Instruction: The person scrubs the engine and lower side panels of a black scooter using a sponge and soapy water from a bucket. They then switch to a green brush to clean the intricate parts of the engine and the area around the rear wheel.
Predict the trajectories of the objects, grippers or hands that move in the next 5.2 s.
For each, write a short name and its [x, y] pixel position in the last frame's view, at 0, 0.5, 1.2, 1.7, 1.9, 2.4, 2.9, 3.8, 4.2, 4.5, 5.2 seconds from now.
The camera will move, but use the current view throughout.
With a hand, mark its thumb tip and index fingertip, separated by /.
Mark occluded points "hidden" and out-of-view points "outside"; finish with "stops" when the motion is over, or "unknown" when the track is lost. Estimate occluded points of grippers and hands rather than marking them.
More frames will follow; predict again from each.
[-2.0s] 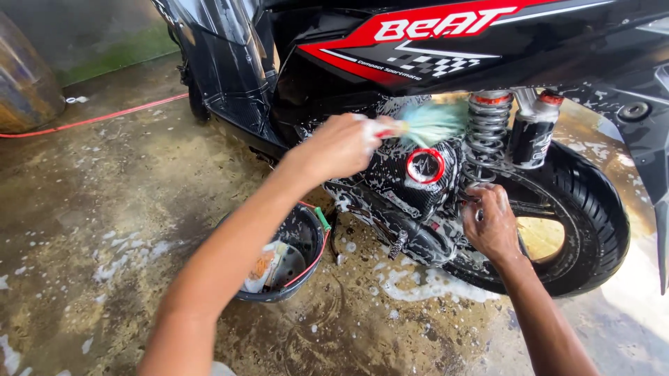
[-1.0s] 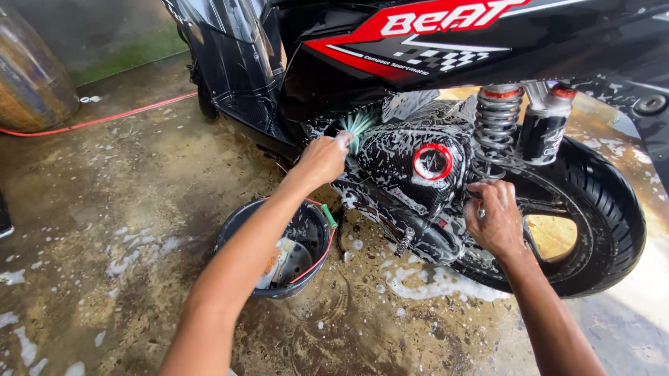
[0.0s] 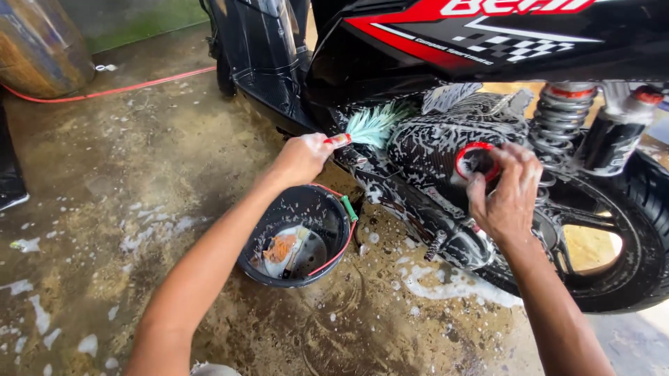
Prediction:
green bristle brush with red handle: [366, 127] [393, 115] [388, 118] [390, 117] [368, 128] [387, 116] [356, 128] [358, 123] [366, 119] [371, 115] [363, 117]
left hand: [329, 145]/[329, 148] [362, 132]/[369, 116] [346, 132]/[362, 116] [353, 130]/[352, 139] [328, 140]/[317, 141] [352, 125]/[359, 115] [318, 151]/[314, 145] [332, 165]/[326, 156] [376, 119]/[380, 117] [345, 132]/[346, 123] [332, 133]/[338, 124]
right hand: [480, 174]/[491, 153] [445, 159]/[454, 130] [435, 155]/[450, 124] [443, 155]/[452, 127] [446, 155]/[451, 129] [450, 149]/[458, 126] [442, 151]/[450, 127] [442, 147]/[448, 124] [443, 147]/[450, 126] stops

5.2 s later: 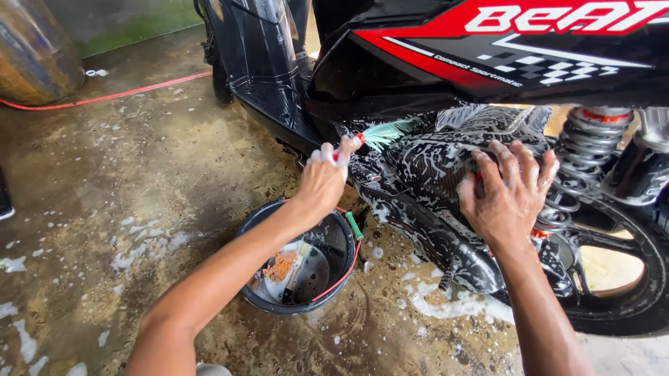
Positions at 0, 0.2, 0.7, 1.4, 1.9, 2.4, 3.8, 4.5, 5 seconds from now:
green bristle brush with red handle: [376, 136] [393, 130] [369, 141] [376, 142] [386, 137] [395, 131] [381, 142] [390, 141] [382, 144]
left hand: [342, 153]/[348, 142] [365, 152]/[374, 129] [338, 165]/[333, 163] [352, 173]/[348, 167] [355, 160]/[355, 147] [356, 149]/[369, 126] [363, 172]/[360, 160] [365, 171]/[361, 169] [350, 171]/[352, 152]

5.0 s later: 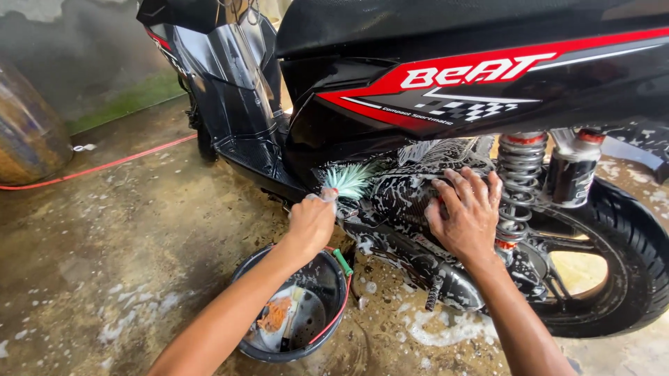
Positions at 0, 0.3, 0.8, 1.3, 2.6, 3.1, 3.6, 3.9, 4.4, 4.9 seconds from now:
green bristle brush with red handle: [346, 183] [358, 176] [340, 181] [337, 202] [279, 298] [269, 293] stops
small paintbrush with pale bristles: [292, 314] [292, 314] [292, 314] [292, 314] [292, 314] hidden hidden hidden [333, 254] [372, 200]
left hand: [324, 209]/[325, 193] [350, 195]/[348, 189] [320, 197]/[329, 187] [331, 219]/[327, 232] [275, 264]/[273, 263] [275, 341]/[295, 331] [285, 333]/[295, 329] [299, 322]/[292, 318] [333, 245]/[326, 249] [338, 202]/[337, 210]
right hand: [436, 196]/[434, 179] [436, 196]/[434, 180] [434, 198]/[432, 181] [435, 199]/[434, 183] [415, 227]/[415, 201] [407, 227]/[403, 206] [389, 235]/[385, 208] [373, 257]/[363, 235] [327, 276]/[333, 266] [361, 203]/[358, 199]

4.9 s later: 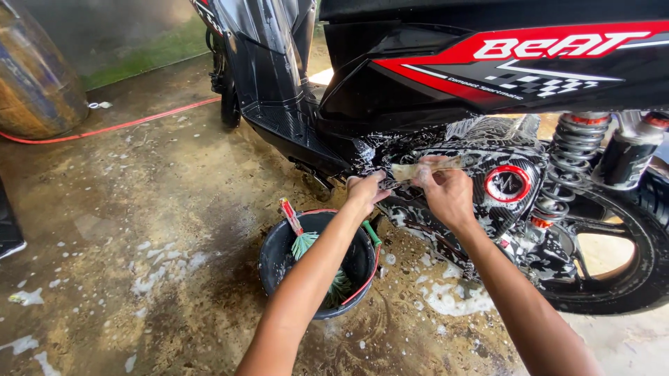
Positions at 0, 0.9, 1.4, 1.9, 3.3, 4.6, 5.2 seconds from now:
small paintbrush with pale bristles: [423, 169] [392, 187] [386, 183] [388, 178] [392, 159] [389, 172] [390, 173]
folding passenger footpeg: [376, 180] [356, 185] [355, 187] [365, 179] [360, 179] stops
left hand: [380, 171]/[376, 179] [351, 177]/[358, 189] [358, 198]/[356, 179] [371, 187]/[362, 171] [370, 190]/[362, 172] [364, 195]/[358, 174] [360, 196]/[358, 174]
right hand: [418, 171]/[413, 167] [376, 193]/[371, 187] [382, 191]/[378, 180] [388, 183]/[384, 175] [377, 164]/[380, 163] [385, 180]/[385, 168] [388, 182]/[392, 188]

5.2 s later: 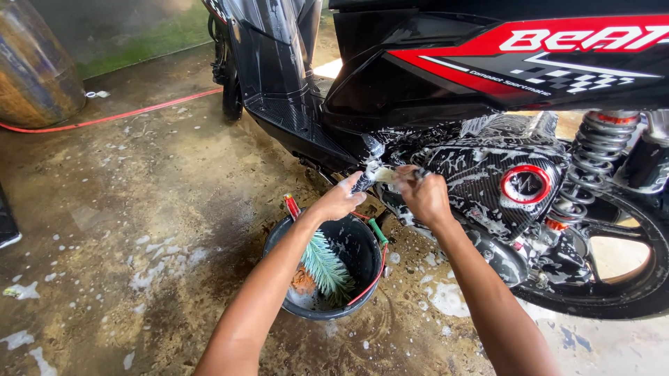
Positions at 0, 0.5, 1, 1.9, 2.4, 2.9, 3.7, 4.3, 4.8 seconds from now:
small paintbrush with pale bristles: [397, 175] [388, 190] [395, 178] [394, 177] [395, 183] [392, 188] [390, 180] [389, 183] [398, 175]
left hand: [364, 198]/[362, 175] [369, 196]/[363, 174] [367, 197]/[361, 176] [368, 197]/[362, 176] [368, 196]/[362, 176] [365, 196]/[359, 178] [366, 200]/[359, 185] [361, 208]/[358, 180] [361, 202]/[354, 190]
right hand: [395, 184]/[398, 191] [405, 198]/[386, 187] [395, 187]/[387, 177] [393, 186]/[389, 175] [391, 186]/[389, 180] [391, 196]/[387, 188] [391, 187]/[390, 192] [392, 192]/[391, 192] [397, 182]/[393, 170]

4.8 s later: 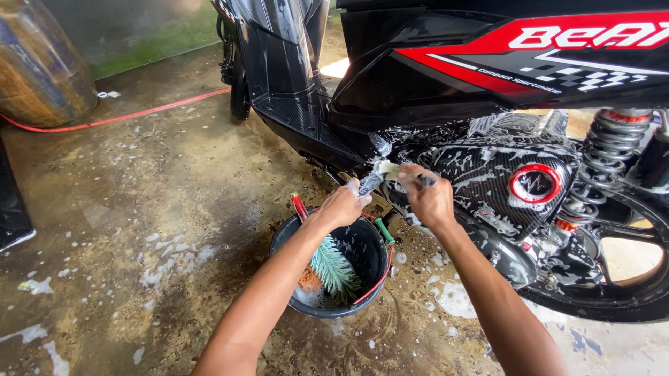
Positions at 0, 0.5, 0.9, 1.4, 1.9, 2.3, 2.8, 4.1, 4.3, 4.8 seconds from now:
small paintbrush with pale bristles: [403, 173] [400, 176] [384, 163] [386, 165] [382, 165] [402, 175] [404, 178] [414, 169] [419, 173] [400, 179]
left hand: [366, 201]/[359, 189] [369, 191]/[370, 172] [368, 194]/[361, 179] stops
right hand: [402, 181]/[398, 169] [399, 176]/[397, 169] [391, 164]/[379, 162] [397, 168]/[382, 166] [396, 167]/[380, 166] [403, 180]/[405, 181] [398, 184]/[396, 177] [413, 175]/[413, 167] [413, 182]/[411, 172] [399, 185]/[396, 176]

